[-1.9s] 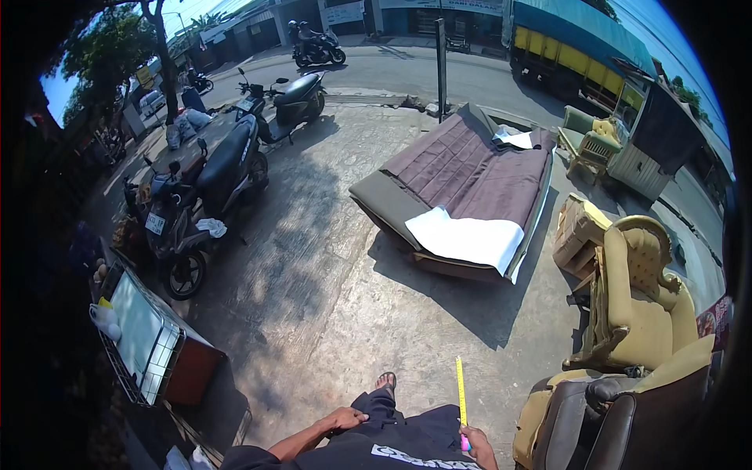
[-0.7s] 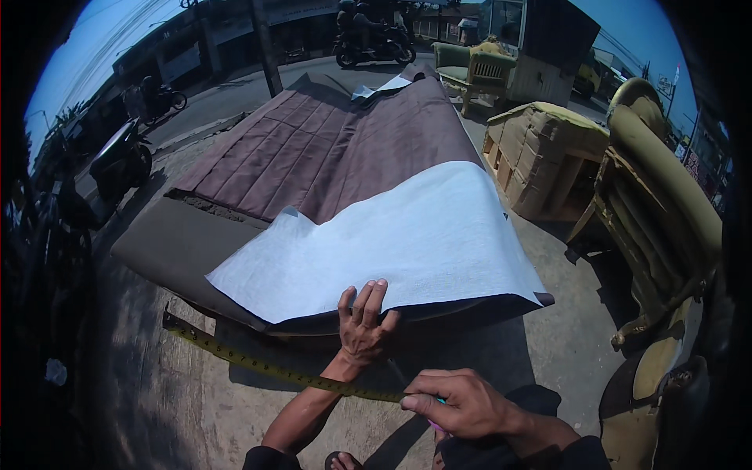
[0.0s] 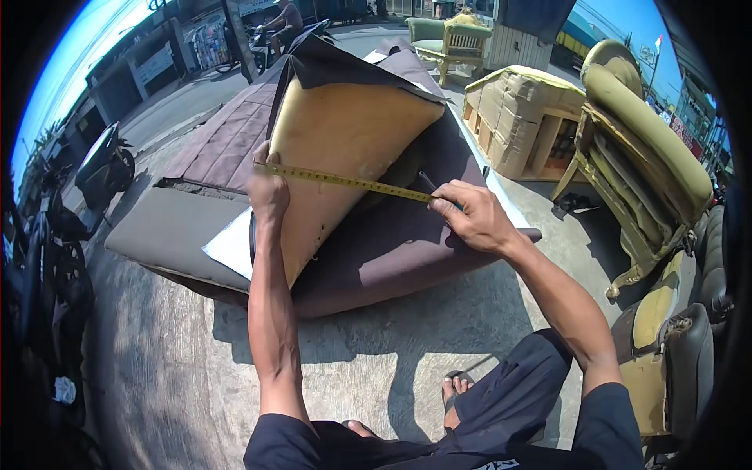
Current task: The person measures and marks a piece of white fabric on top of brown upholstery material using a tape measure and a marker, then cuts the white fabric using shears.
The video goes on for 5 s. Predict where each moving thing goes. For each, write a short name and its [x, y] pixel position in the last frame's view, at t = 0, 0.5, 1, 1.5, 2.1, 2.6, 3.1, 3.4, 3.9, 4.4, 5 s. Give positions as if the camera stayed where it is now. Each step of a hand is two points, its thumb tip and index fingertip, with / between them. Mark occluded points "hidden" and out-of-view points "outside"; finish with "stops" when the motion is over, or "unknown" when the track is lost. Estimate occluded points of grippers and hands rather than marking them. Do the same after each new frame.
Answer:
yellow tape measure: [358, 184] [337, 136] [335, 150] [340, 150] [342, 150] [342, 147] [346, 146] [347, 148] [364, 163] [378, 181] [525, 266]
brown sofa cover with white flap: [335, 65] [335, 65] [337, 71] [340, 77] [343, 72] [341, 70] [341, 70] [343, 70] [367, 86] [375, 114] [394, 203]
yellow foam sofa padding: [341, 147] [337, 147] [338, 147] [344, 148] [343, 147] [343, 148] [346, 147] [347, 147] [365, 151] [374, 162] [434, 260]
left hand: [274, 151]/[272, 140] [273, 148]/[272, 141] [270, 150]/[269, 142] [275, 152]/[274, 145] [276, 152]/[275, 142] [276, 157]/[273, 128] [282, 159]/[276, 128] [282, 163]/[277, 131] [300, 178]/[307, 151] [344, 200]/[342, 181] [402, 274]/[419, 260]
right hand: [437, 204]/[437, 202] [394, 154]/[397, 156] [394, 163]/[399, 163] [397, 165]/[400, 166] [401, 165]/[404, 168] [402, 164]/[406, 167] [403, 161]/[407, 166] [403, 162]/[407, 166] [411, 166]/[412, 167] [426, 173]/[420, 170] [548, 287]/[550, 291]

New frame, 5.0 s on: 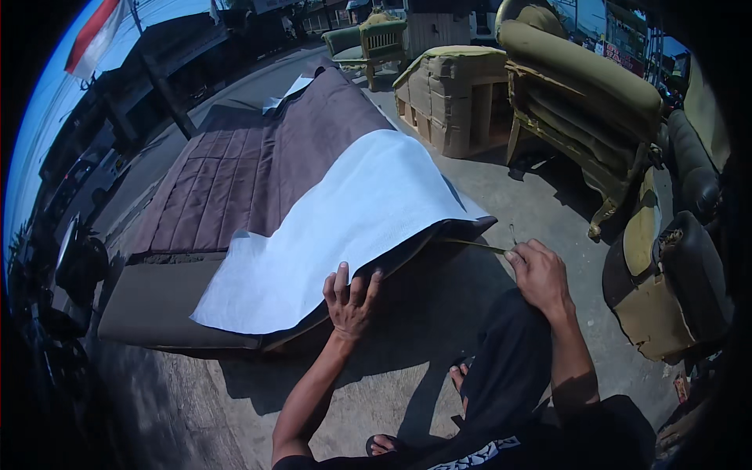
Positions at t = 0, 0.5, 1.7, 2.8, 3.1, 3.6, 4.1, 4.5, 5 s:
yellow tape measure: [484, 247] [462, 252] [468, 251] [469, 250] [468, 250] [466, 250] [468, 249] [477, 244] [491, 237]
yellow foam sofa padding: [394, 268] [395, 260] [399, 257] [401, 257] [400, 257] [400, 257] [402, 257] [399, 250] [348, 294]
left hand: [369, 290]/[379, 273] [365, 286]/[371, 271] [369, 280]/[374, 269] [369, 279]/[375, 268] [370, 279]/[375, 269] [368, 281]/[373, 268] [371, 281]/[376, 269] [377, 275]/[378, 254] [388, 272]/[395, 255]
right hand: [514, 260]/[518, 262] [492, 260]/[494, 259] [491, 261]/[497, 261] [489, 262]/[496, 262] [488, 263]/[495, 261] [489, 264]/[492, 259] [492, 263]/[496, 261] [497, 260]/[501, 265] [502, 249]/[505, 257]

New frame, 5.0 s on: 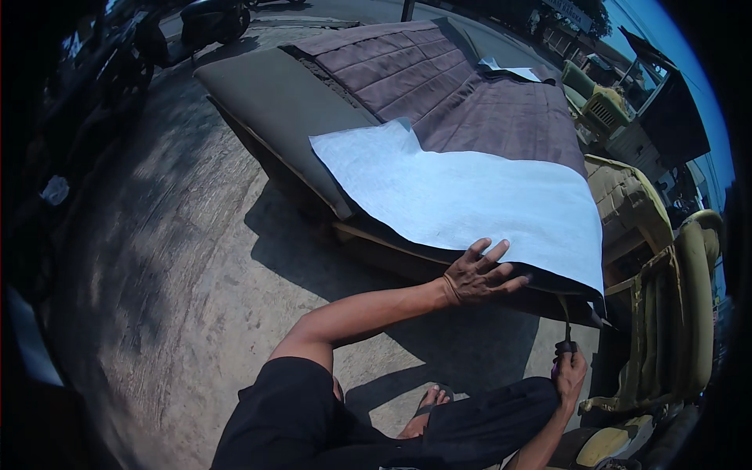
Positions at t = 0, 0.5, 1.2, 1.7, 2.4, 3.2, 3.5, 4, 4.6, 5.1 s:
yellow tape measure: [568, 331] [565, 328] [513, 319] [423, 299] [381, 251] [595, 280] [593, 282] [591, 282] [612, 283] [462, 263]
brown sofa cover with white flap: [476, 200] [467, 193] [469, 186] [471, 198] stops
yellow foam sofa padding: [441, 258] [428, 243] [486, 248] [465, 260] stops
left hand: [504, 282]/[526, 278] [504, 268]/[528, 264] [499, 259]/[532, 248] [352, 256]/[358, 257] [341, 231]/[341, 227] unknown
right hand: [566, 347]/[560, 353] [565, 343]/[558, 349] [548, 347]/[549, 345] [467, 326]/[473, 326] [411, 271]/[421, 279] [615, 291]/[618, 281] [613, 292]/[620, 292] [614, 289]/[620, 288] [624, 290]/[626, 288] [622, 300]/[620, 294]

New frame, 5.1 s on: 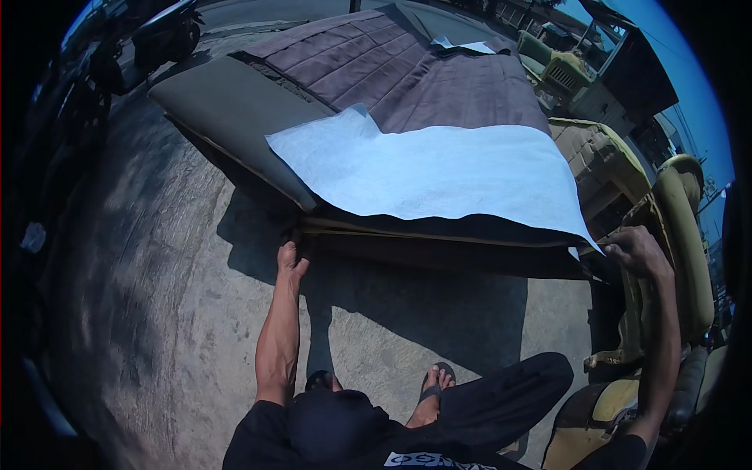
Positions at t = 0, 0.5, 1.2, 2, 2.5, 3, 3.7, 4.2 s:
yellow tape measure: [441, 237] [425, 237] [428, 281] [394, 351] [439, 356] [424, 335] outside outside
right hand: [610, 251]/[608, 245] [606, 246]/[602, 241] [582, 303]/[583, 295] [521, 336]/[523, 332] [507, 337]/[510, 334] [502, 327]/[503, 326] outside outside

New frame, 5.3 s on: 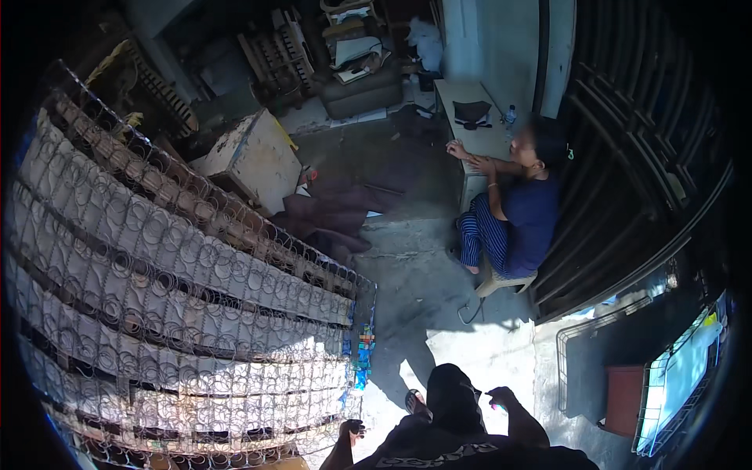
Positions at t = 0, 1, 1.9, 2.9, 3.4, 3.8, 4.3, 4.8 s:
yellow tape measure: [495, 407] [442, 225] hidden hidden hidden hidden hidden hidden
brown fabric piece with white backing: [472, 114] [472, 114] [444, 90] [373, 150] [387, 135] [384, 130] [370, 96] [384, 156]
left hand: [358, 419]/[363, 419] [365, 208]/[369, 213] [347, 103]/[349, 104] [376, 144]/[380, 147] [382, 139]/[383, 139] [413, 118]/[414, 121] [397, 72]/[402, 70] [376, 130]/[377, 132]
right hand: [485, 408]/[483, 398] [444, 220]/[444, 223] [421, 100]/[418, 106] [384, 177]/[390, 187] [378, 149]/[387, 155] [375, 157]/[378, 159] [335, 136]/[338, 135] [334, 175]/[334, 177]

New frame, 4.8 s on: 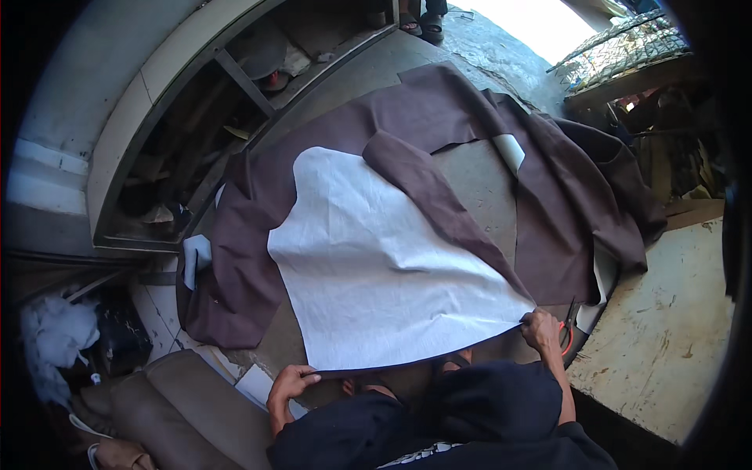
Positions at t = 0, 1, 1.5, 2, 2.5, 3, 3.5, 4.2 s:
yellow tape measure: hidden hidden hidden [453, 286] [456, 259] [449, 222] [451, 215] [453, 222]
brown fabric piece with white backing: [388, 264] [366, 232] stops
left hand: [318, 378]/[317, 375] [252, 238]/[246, 238] [325, 307]/[306, 286] [450, 298]/[447, 291] [356, 115]/[351, 125] [336, 228]/[313, 212] [325, 231]/[299, 214] [332, 234]/[302, 218]
right hand: [524, 324]/[525, 319] [468, 98]/[474, 97] [494, 253]/[505, 237] [441, 283]/[460, 244] [520, 391]/[515, 395] [506, 337]/[503, 345] [505, 323]/[504, 330] [508, 322]/[506, 327]

